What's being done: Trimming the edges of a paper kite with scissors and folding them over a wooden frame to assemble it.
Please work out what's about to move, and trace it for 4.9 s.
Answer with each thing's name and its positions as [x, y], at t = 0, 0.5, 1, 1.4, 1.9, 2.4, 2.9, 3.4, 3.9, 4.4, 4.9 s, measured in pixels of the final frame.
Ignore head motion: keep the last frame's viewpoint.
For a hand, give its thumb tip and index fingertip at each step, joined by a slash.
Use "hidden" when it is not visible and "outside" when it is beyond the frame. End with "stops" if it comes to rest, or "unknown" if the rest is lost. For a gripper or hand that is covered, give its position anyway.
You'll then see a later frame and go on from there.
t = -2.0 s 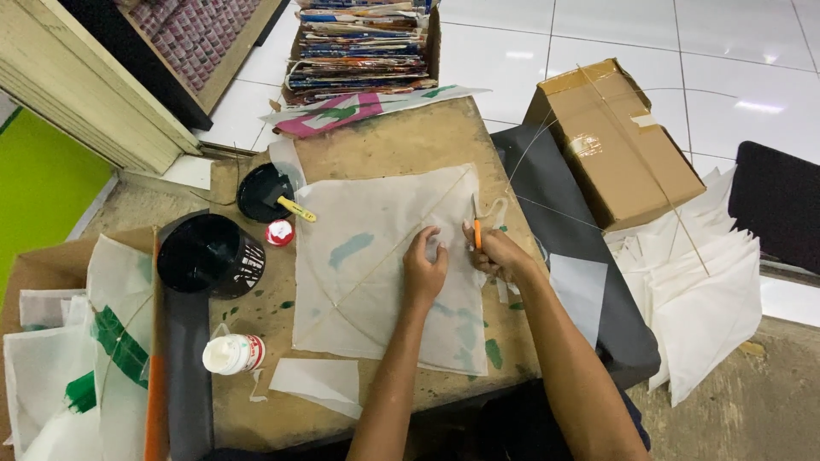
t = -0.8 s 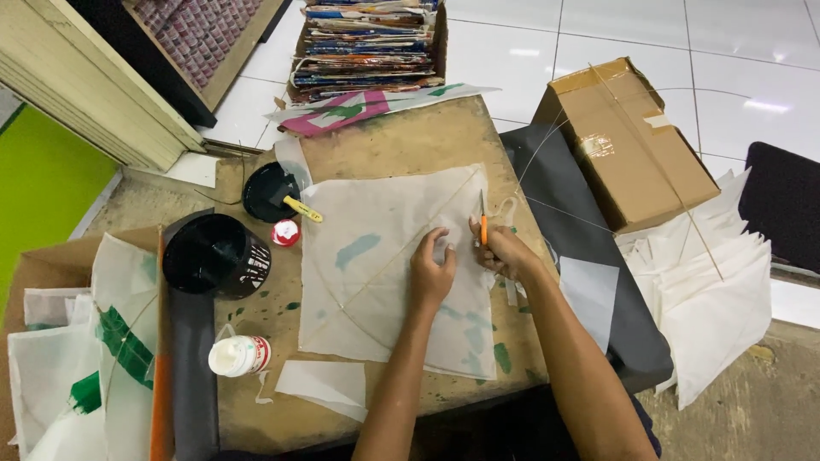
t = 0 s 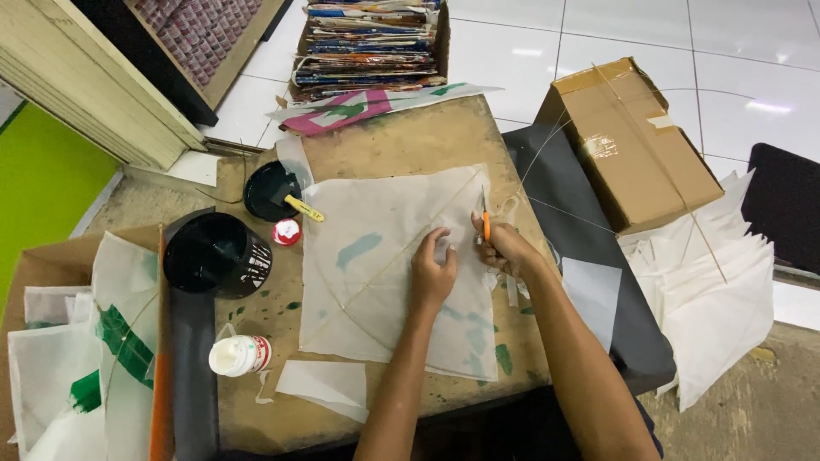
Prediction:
left hand: [450, 247]/[448, 229] [435, 239]/[426, 221] [439, 216]/[435, 199] [437, 220]/[436, 205] stops

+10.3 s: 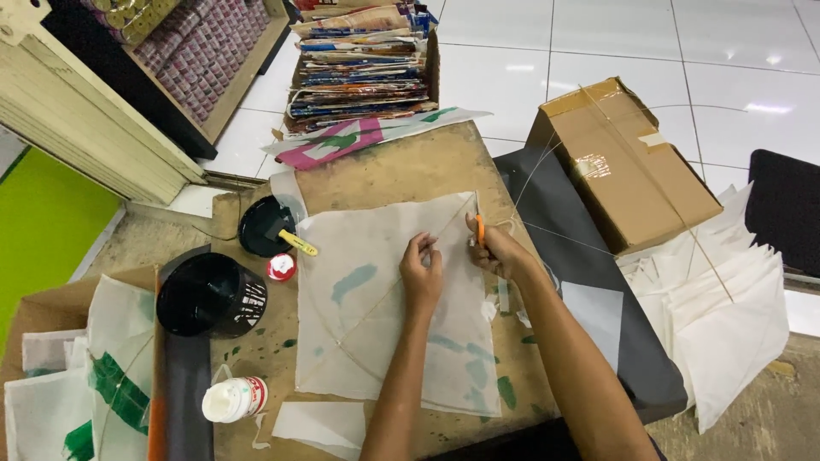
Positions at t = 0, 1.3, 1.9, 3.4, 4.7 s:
orange-handled scissors: [480, 225] [478, 222] [477, 219] [476, 212] [492, 253]
left hand: [433, 251]/[429, 236] [433, 252]/[430, 238] [433, 253]/[430, 238] [432, 253]/[429, 237] [426, 269]/[416, 240]
right hand: [464, 220]/[473, 240] [463, 217]/[473, 240] [463, 216]/[473, 237] [459, 203]/[469, 232] [475, 270]/[495, 254]

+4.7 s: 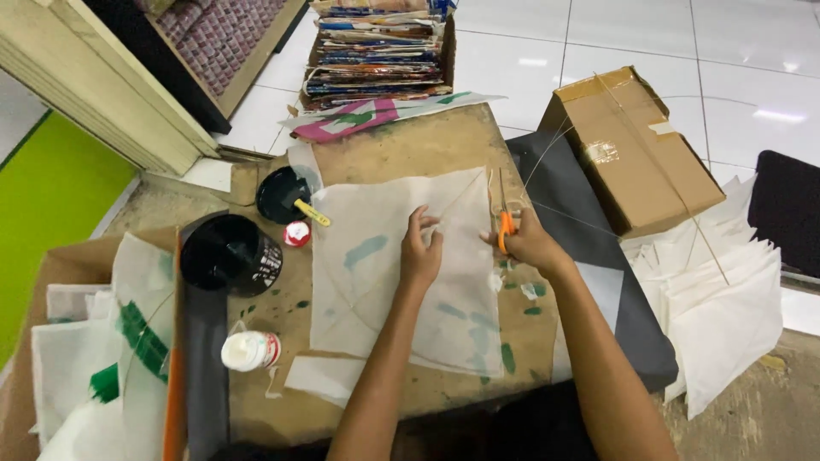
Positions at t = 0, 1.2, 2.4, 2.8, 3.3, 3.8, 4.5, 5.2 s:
white paper kite with wooden frame: [404, 269] [410, 264] [417, 267] [431, 272] [427, 272] [412, 266] [422, 263] [428, 263]
orange-handled scissors: [504, 215] [540, 260] [539, 278] stops
left hand: [436, 235]/[427, 207] [465, 308]/[449, 274] [469, 327]/[454, 287] [437, 356]/[438, 298] [444, 313]/[421, 270] [388, 289]/[370, 256] [474, 331]/[460, 284] [445, 298]/[422, 263]
right hand: [484, 236]/[504, 223] [528, 280]/[539, 269] [474, 300]/[457, 265] [495, 281]/[489, 247] [480, 287]/[480, 245] [505, 254]/[518, 222] [526, 243]/[544, 228] [518, 268]/[533, 235]

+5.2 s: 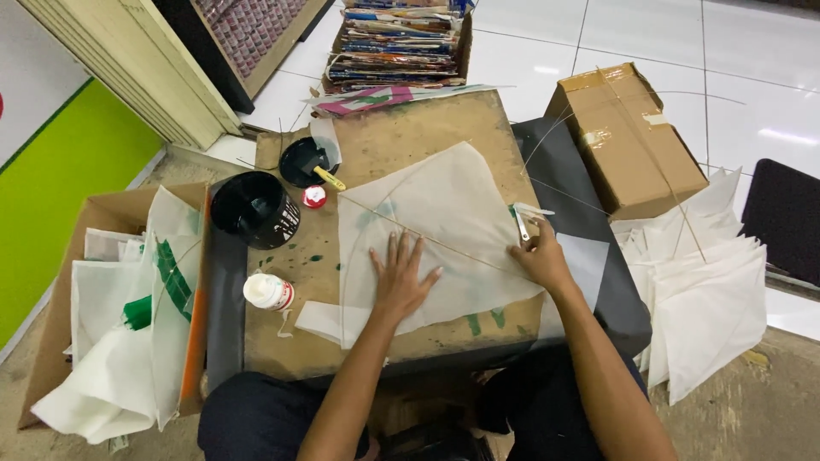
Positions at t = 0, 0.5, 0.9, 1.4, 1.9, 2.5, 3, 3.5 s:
white paper kite with wooden frame: [428, 238] [423, 222] [414, 222] stops
left hand: [441, 271]/[423, 238] [440, 237]/[421, 212] [419, 257]/[399, 230] [450, 269]/[441, 241] [466, 291]/[458, 262] [467, 286]/[465, 262] [470, 285]/[474, 273] [467, 287]/[474, 267]
right hand: [512, 250]/[529, 221] [476, 274]/[509, 223] [479, 237]/[518, 214] [494, 247]/[518, 221] [496, 258]/[506, 224] [485, 268]/[499, 228] [488, 270]/[499, 228] [512, 249]/[516, 212]

